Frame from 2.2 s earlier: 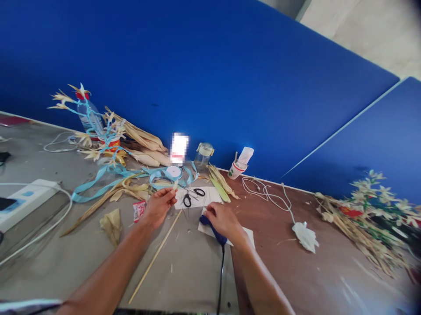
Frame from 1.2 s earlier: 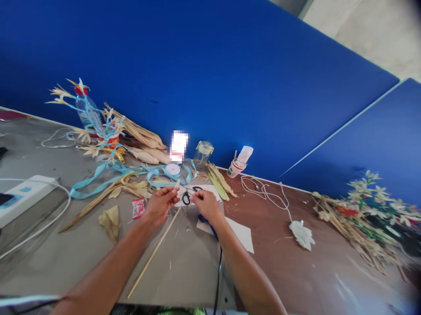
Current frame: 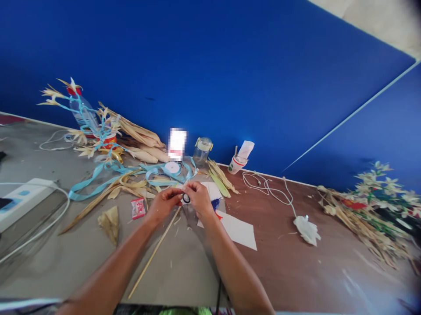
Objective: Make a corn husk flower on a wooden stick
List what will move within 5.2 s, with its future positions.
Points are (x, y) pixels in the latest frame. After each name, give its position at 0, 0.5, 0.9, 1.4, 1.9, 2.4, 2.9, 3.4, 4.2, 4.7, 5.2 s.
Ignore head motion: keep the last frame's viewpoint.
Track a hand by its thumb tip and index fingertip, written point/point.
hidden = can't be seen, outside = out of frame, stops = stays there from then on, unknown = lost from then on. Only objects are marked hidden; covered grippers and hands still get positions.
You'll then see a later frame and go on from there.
blue hot glue gun: (215, 206) (215, 206) (215, 206) (215, 206) (215, 206) (215, 206) (215, 206) (215, 206) (211, 215) (208, 207) (203, 196)
small corn husk flower: (184, 188) (183, 187) (182, 188) (184, 187) (173, 183) (180, 189) (180, 187) (181, 187) (178, 184) stops
left hand: (186, 196)/(184, 192) (183, 195)/(183, 191) (183, 195)/(182, 192) (183, 195)/(182, 191) (174, 189)/(171, 187) (179, 192)/(177, 189) (181, 194)/(180, 190) (181, 194)/(180, 189) (179, 193)/(178, 187) stops
right hand: (184, 187)/(184, 190) (183, 187)/(185, 191) (183, 184)/(185, 189) (190, 181)/(191, 185) (209, 206)/(209, 206) (182, 183)/(181, 189) (181, 185)/(183, 188) (181, 183)/(183, 187) (211, 228)/(217, 214) unknown

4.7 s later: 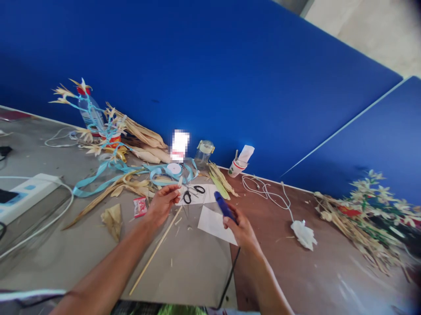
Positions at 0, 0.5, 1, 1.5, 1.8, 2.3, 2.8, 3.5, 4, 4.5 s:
blue hot glue gun: (209, 207) (206, 196) (199, 204) stops

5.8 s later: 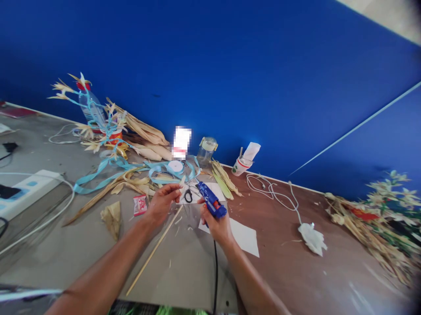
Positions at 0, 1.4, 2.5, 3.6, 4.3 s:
blue hot glue gun: (211, 200) (205, 220) stops
right hand: (201, 206)/(201, 203) (180, 216)/(180, 217) (193, 188)/(186, 179) (191, 187)/(189, 193) (189, 188)/(188, 193)

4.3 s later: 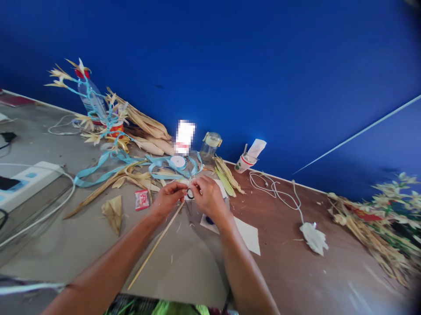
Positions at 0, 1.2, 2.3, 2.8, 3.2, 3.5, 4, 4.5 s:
left hand: (189, 191)/(189, 189) (184, 188)/(183, 184) (189, 189)/(189, 189) (186, 187)/(185, 189) (187, 186)/(184, 192) (186, 185)/(183, 193) (187, 187)/(182, 195) (189, 189)/(189, 192)
right hand: (193, 185)/(191, 189) (191, 186)/(186, 186) (189, 186)/(189, 185) (185, 189)/(187, 187) (185, 188)/(187, 186) (184, 189)/(187, 186) (185, 189)/(188, 188) (188, 186)/(190, 188)

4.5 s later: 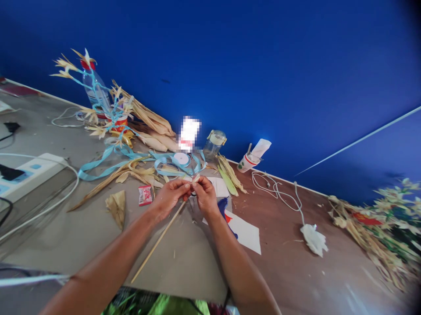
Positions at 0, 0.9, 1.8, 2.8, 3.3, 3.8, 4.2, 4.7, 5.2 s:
left hand: (193, 186)/(193, 189) (193, 185)/(192, 188) (195, 187)/(193, 189) (194, 187)/(192, 191) (192, 186)/(190, 191) (190, 183)/(190, 187) (191, 185)/(192, 189) (178, 174)/(178, 178) (191, 184)/(189, 182)

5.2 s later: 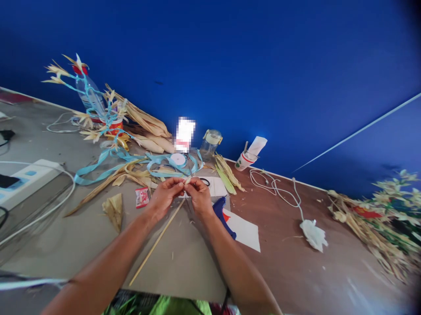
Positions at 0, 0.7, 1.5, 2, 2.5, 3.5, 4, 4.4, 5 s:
right hand: (185, 185)/(186, 184) (194, 179)/(192, 179) (194, 179)/(195, 182) (200, 174)/(197, 180) (193, 181)/(194, 184) (188, 183)/(191, 186) (192, 178)/(191, 184) (195, 178)/(197, 181) (190, 182)/(191, 180)

